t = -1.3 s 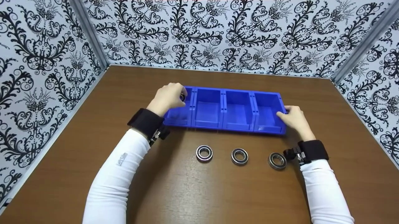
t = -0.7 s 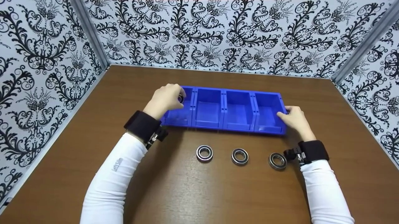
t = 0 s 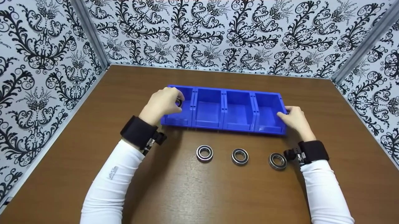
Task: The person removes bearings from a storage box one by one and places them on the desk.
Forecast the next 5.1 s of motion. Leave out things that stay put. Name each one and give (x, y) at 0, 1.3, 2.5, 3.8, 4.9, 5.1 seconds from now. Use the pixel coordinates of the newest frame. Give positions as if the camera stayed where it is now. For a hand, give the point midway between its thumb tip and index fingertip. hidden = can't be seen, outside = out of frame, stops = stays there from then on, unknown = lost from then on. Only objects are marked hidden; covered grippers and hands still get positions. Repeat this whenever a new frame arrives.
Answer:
steel ball bearing with black seal: (176, 102) (173, 115) (171, 125) (169, 137) (169, 146) (169, 147)
left hand: (182, 106) (179, 119) (177, 130) (175, 142) (174, 151) (174, 152)

